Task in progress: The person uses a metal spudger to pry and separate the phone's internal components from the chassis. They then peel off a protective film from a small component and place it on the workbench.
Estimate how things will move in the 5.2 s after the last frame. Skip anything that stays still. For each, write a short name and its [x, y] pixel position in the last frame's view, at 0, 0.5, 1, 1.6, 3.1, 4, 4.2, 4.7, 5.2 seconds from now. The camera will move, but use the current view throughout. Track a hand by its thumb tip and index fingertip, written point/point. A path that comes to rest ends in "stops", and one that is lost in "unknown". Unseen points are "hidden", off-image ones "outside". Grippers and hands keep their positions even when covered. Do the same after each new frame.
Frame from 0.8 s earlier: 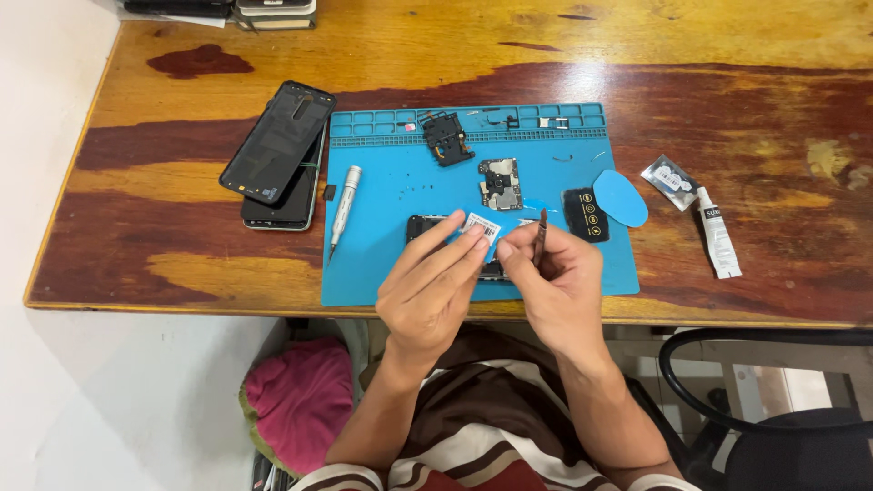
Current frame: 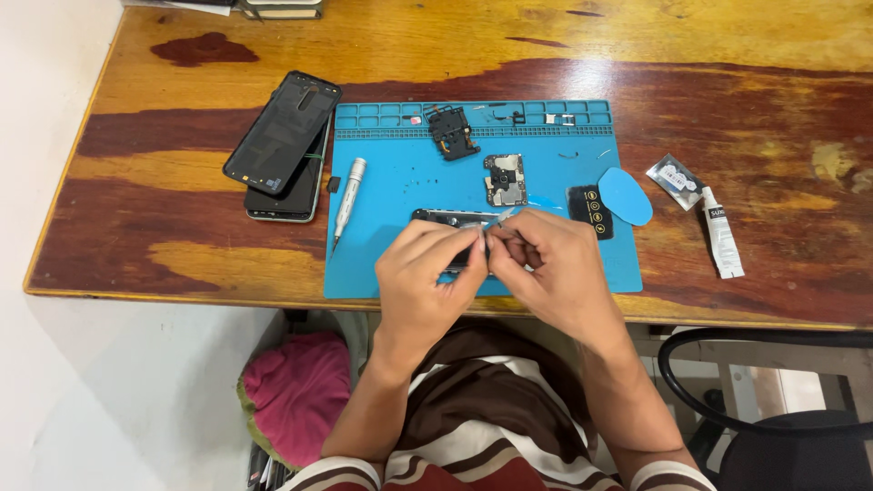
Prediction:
small translucent plastic parts packet: [498, 222] [495, 215] [496, 237] [495, 228] [511, 235] [493, 221] [491, 227] [490, 234] [503, 222]
thin metal spudger tool: [526, 235] [513, 237] [510, 227] [509, 232] [502, 253] [507, 219] [504, 224] [508, 220] [527, 223]
left hand: [480, 242]/[478, 229] [482, 242]/[479, 226] [488, 246]/[487, 228] [484, 241]/[482, 226] [494, 251]/[495, 227] [489, 244]/[482, 242] [487, 247]/[483, 240] [487, 244]/[481, 244] [492, 248]/[465, 184]
right hand: [491, 244]/[500, 240] [496, 238]/[500, 231] [499, 242]/[506, 223] [503, 241]/[500, 217] [505, 259]/[512, 245] [497, 236]/[507, 217] [497, 235]/[499, 215] [500, 231]/[507, 221] [510, 216]/[510, 204]

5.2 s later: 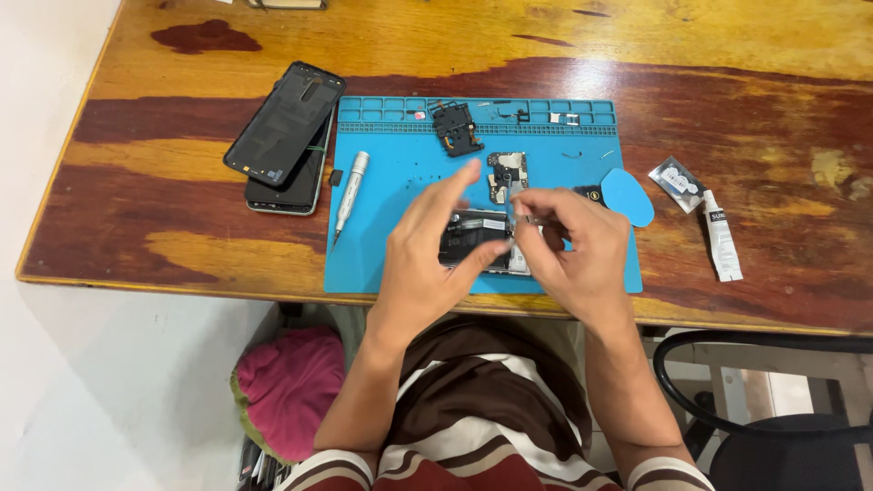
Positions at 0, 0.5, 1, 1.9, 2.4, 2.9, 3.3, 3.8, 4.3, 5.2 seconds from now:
small translucent plastic parts packet: [511, 218] [500, 236] [492, 226] [481, 205] [489, 210] [502, 210] [486, 196] [483, 186] [487, 182] [500, 185]
thin metal spudger tool: [536, 220] [513, 253] [518, 232] [530, 211] [537, 216] [537, 209] [539, 209] [540, 208] [541, 202] hidden
left hand: [501, 244]/[476, 178] [501, 248]/[491, 208] [494, 246]/[487, 195] [463, 198]/[460, 188] [468, 191]/[470, 181] [477, 200]/[478, 192] [463, 188]/[463, 179] [461, 187]/[461, 180] [466, 188]/[466, 182] [487, 199]/[481, 189]
right hand: [519, 212]/[520, 200] [512, 243]/[516, 221] [510, 233]/[511, 207] [505, 218]/[506, 186] [511, 219]/[509, 214] [514, 217]/[516, 213] [515, 217]/[510, 211] [510, 221]/[509, 199] [508, 211]/[510, 187] [514, 199]/[515, 185]

